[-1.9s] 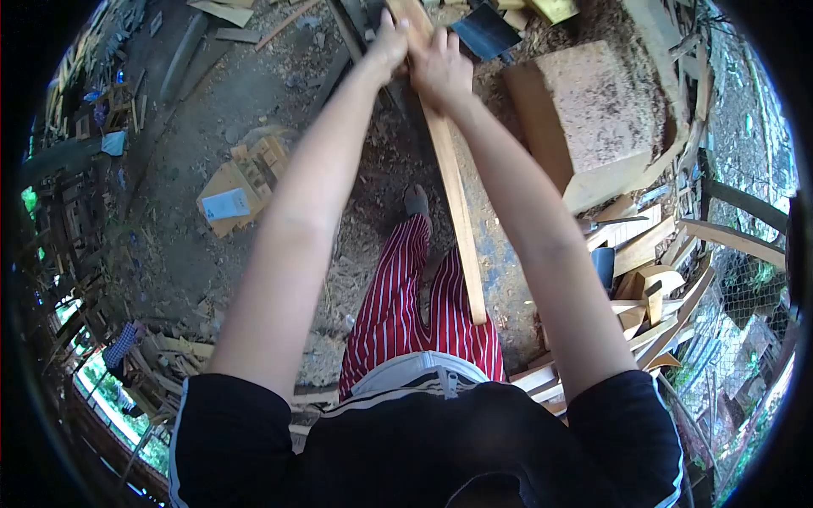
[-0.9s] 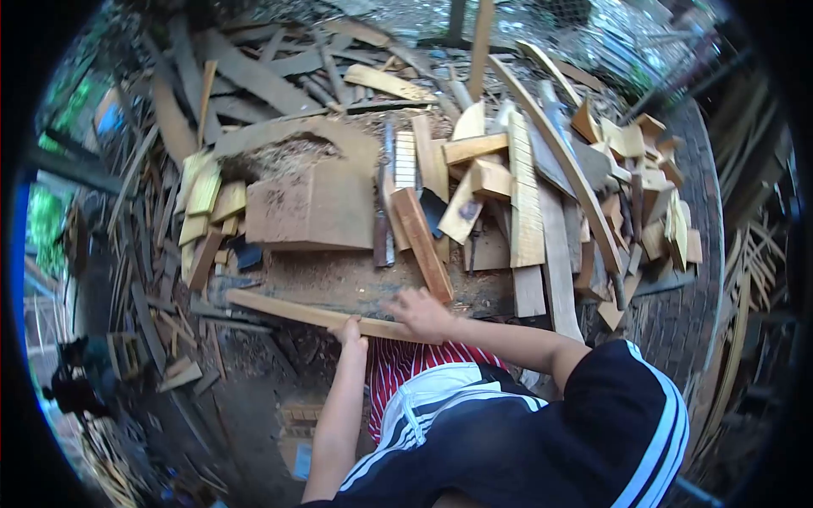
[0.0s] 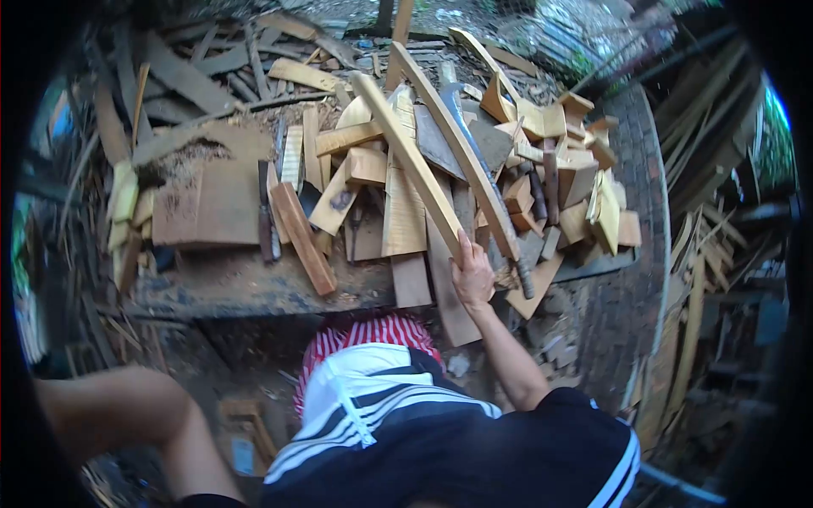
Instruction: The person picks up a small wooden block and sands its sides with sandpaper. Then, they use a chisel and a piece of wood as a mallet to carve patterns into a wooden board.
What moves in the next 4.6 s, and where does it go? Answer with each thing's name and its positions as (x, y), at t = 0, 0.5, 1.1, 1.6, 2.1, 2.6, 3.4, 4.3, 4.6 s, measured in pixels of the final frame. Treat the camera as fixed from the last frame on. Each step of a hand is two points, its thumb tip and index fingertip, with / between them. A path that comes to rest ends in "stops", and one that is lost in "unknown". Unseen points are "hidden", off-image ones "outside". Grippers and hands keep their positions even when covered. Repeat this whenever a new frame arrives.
long curved tan wooden strip: (462, 146) (462, 146) (443, 124) (441, 113) (245, 204) (249, 299) (270, 310) (253, 289) (253, 289)
reddish-brown wooden hand plane: (302, 237) (302, 237) (302, 237) (302, 237) (302, 237) (302, 237) (302, 237) (308, 235) (309, 275)
right hand: (454, 262)/(464, 228) (447, 254)/(447, 231) (477, 197)/(491, 174) (476, 209)/(486, 196) (387, 277)/(390, 249) (355, 314)/(346, 293) (331, 318)/(334, 309) (308, 259)/(317, 225) (331, 289)/(315, 265)

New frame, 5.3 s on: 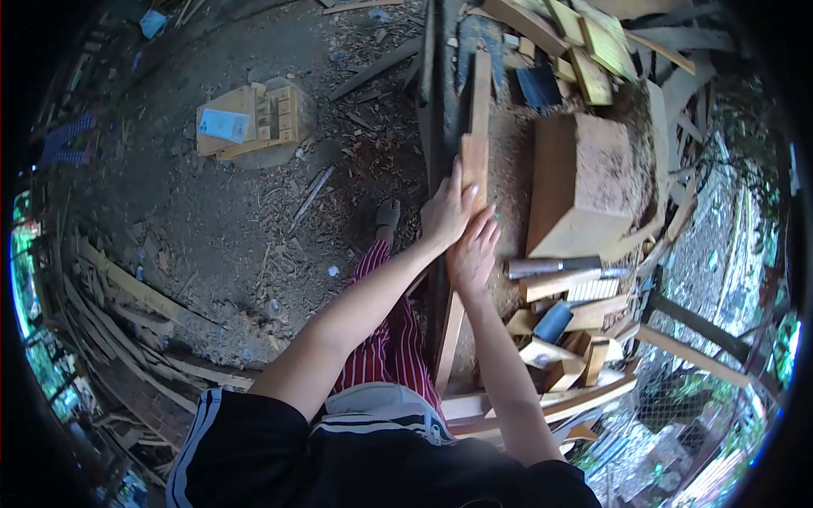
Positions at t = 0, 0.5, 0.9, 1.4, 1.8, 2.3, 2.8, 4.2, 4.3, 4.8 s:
long curved tan wooden strip: (466, 210) (466, 210) (466, 210) (466, 210) (466, 210) (466, 210) (466, 210) (474, 258) (474, 247) (471, 228)
reddish-brown wooden hand plane: (471, 203) (481, 123) (451, 334) (481, 126) (484, 126) (456, 328) (485, 88) (499, 377) (498, 376) (467, 356)
left hand: (474, 189)/(454, 158) (488, 112)/(464, 88) (449, 338)/(434, 304) (485, 114)/(467, 85) (487, 112)/(468, 86) (451, 331)/(438, 295) (487, 72)/(471, 64) (462, 328)/(457, 299) (464, 313)/(460, 287) (442, 290)/(432, 269)
right hand: (461, 233)/(493, 207) (475, 137)/(502, 111) (441, 352)/(466, 333) (475, 138)/(509, 111) (478, 140)/(510, 115) (442, 343)/(476, 327) (480, 98)/(510, 72) (476, 379)/(516, 376) (476, 380)/(516, 376) (454, 362)/(484, 347)

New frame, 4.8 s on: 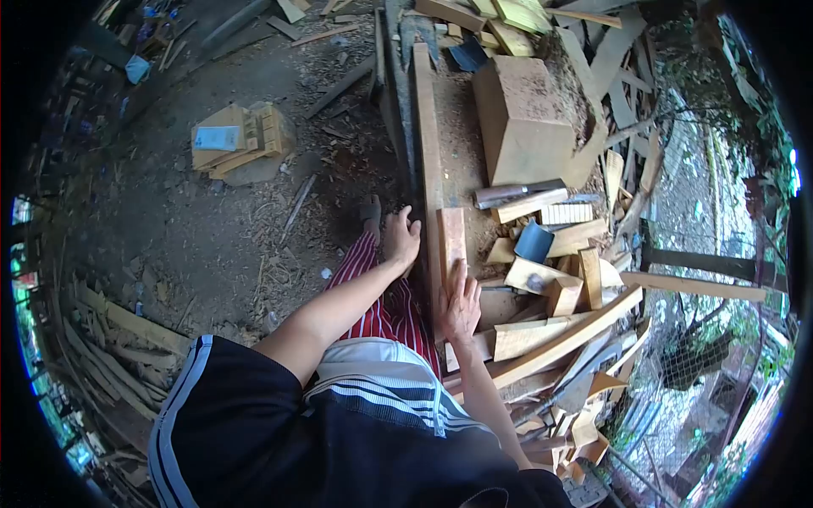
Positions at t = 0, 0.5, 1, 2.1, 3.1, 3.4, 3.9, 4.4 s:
reddish-brown wooden hand plane: (452, 271) (440, 205) (427, 70) (426, 101) (444, 229) (431, 98) (433, 103) (445, 218)
left hand: (420, 226)/(408, 211) (444, 207)/(437, 187) (423, 42)/(408, 41) (422, 87)/(408, 73) (438, 228)/(422, 199) (427, 83)/(415, 75) (429, 83)/(416, 73) (436, 212)/(423, 182)
right hand: (444, 290)/(468, 261) (432, 229)/(443, 200) (415, 76)/(425, 48) (423, 113)/(428, 81) (436, 256)/(447, 223) (429, 110)/(434, 80) (428, 116)/(434, 84) (437, 237)/(447, 205)

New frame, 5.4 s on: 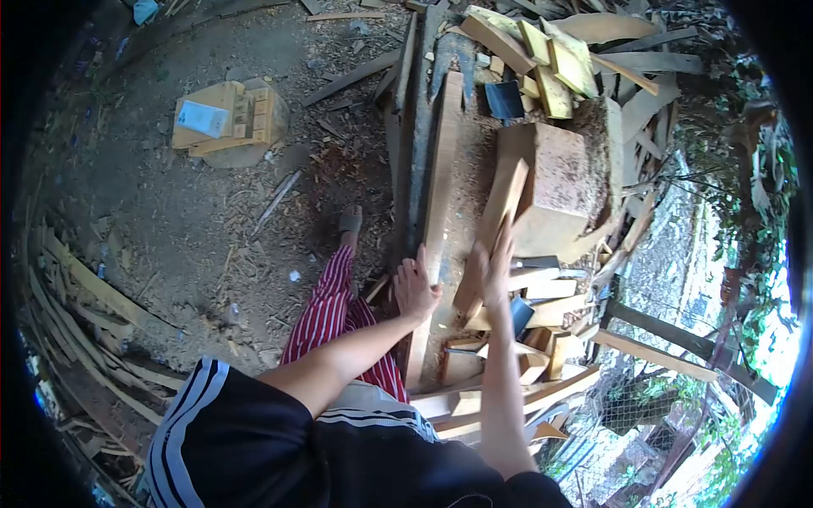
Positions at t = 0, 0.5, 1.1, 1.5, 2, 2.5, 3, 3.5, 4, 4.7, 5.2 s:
long curved tan wooden strip: (437, 222) (429, 239) (432, 208) stops
reddish-brown wooden hand plane: (493, 239) (479, 327) (416, 327) (420, 288) (458, 107) (436, 261) (437, 243) (462, 109) (427, 301) (459, 107) (448, 216)
left hand: (437, 285)/(419, 246) (423, 281)/(413, 247) (411, 263)/(397, 242) (429, 280)/(406, 250) (473, 88)/(450, 59) (442, 271)/(421, 230) (443, 250)/(425, 209) (469, 89)/(448, 64) (433, 309)/(417, 270) (467, 88)/(448, 72) (457, 222)/(437, 191)
right hand: (480, 245)/(512, 215) (463, 339)/(501, 313) (411, 342)/(424, 316) (408, 314)/(422, 291) (439, 109)/(458, 94) (417, 290)/(435, 268) (421, 271)/(437, 248) (442, 118)/(458, 97) (413, 322)/(430, 303) (447, 112)/(463, 96) (433, 242)/(451, 218)

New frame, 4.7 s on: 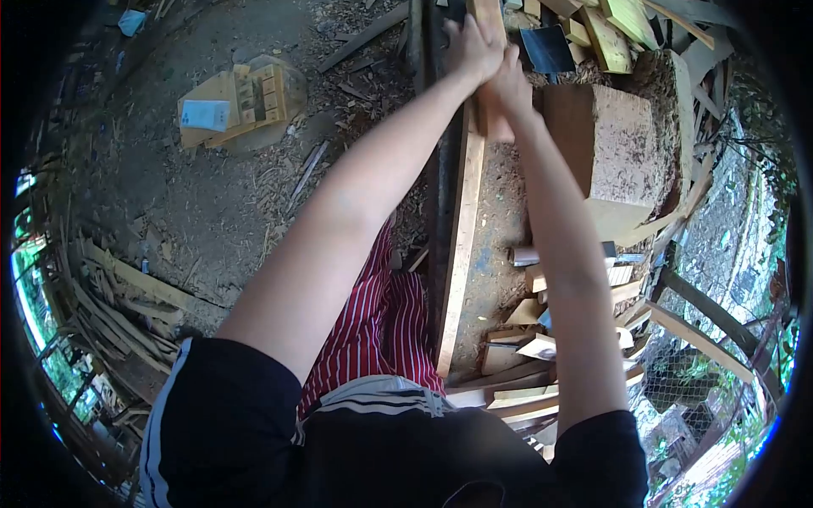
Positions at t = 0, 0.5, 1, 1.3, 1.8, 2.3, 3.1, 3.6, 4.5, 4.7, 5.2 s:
long curved tan wooden strip: (470, 178) (470, 178) (459, 194) (470, 219) (460, 259) (459, 245) stops
reddish-brown wooden hand plane: (490, 63) (485, 204) (503, 335) (512, 341) (490, 340) (451, 311) (479, 101) (454, 332) (480, 164) (461, 289) (478, 163)
left hand: (496, 38)/(470, 20) (495, 213)/(469, 176) (467, 287)/(451, 260) (464, 315)/(453, 289) (441, 281)/(440, 258) (460, 305)/(435, 271) (486, 83)/(465, 67) (455, 345)/(436, 299) (488, 161)/(463, 119) (465, 304)/(444, 263) (485, 165)/(458, 118)
right hand: (474, 71)/(493, 48) (469, 233)/(489, 204) (481, 345)/(520, 330) (489, 348)/(534, 339) (469, 350)/(507, 337) (442, 329)/(456, 304) (462, 124)/(481, 91) (441, 347)/(453, 322) (467, 189)/(485, 159) (449, 311)/(459, 284) (461, 187)/(476, 156)

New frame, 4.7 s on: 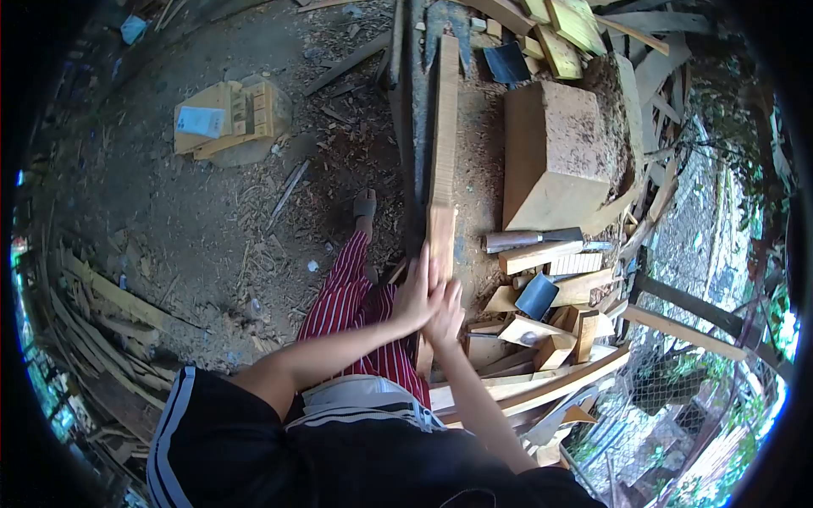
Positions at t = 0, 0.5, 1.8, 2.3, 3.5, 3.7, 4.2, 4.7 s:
long curved tan wooden strip: (442, 190) (442, 190) (440, 226) (440, 232) (436, 213) stops
reddish-brown wooden hand plane: (438, 271) (448, 152) (474, 329) (481, 319) (451, 149) (455, 79) (448, 177) (437, 264)
left hand: (443, 285)/(421, 245) (454, 153)/(431, 116) (441, 274)/(419, 251) (436, 291)/(416, 269) (452, 133)/(433, 109) (457, 54)/(438, 38) (454, 180)/(427, 144) (444, 275)/(416, 235)
right hand: (428, 296)/(437, 267) (435, 174)/(446, 147) (450, 341)/(489, 326) (462, 328)/(501, 316) (432, 180)/(452, 154) (441, 93)/(453, 72) (439, 205)/(453, 181) (427, 292)/(439, 276)

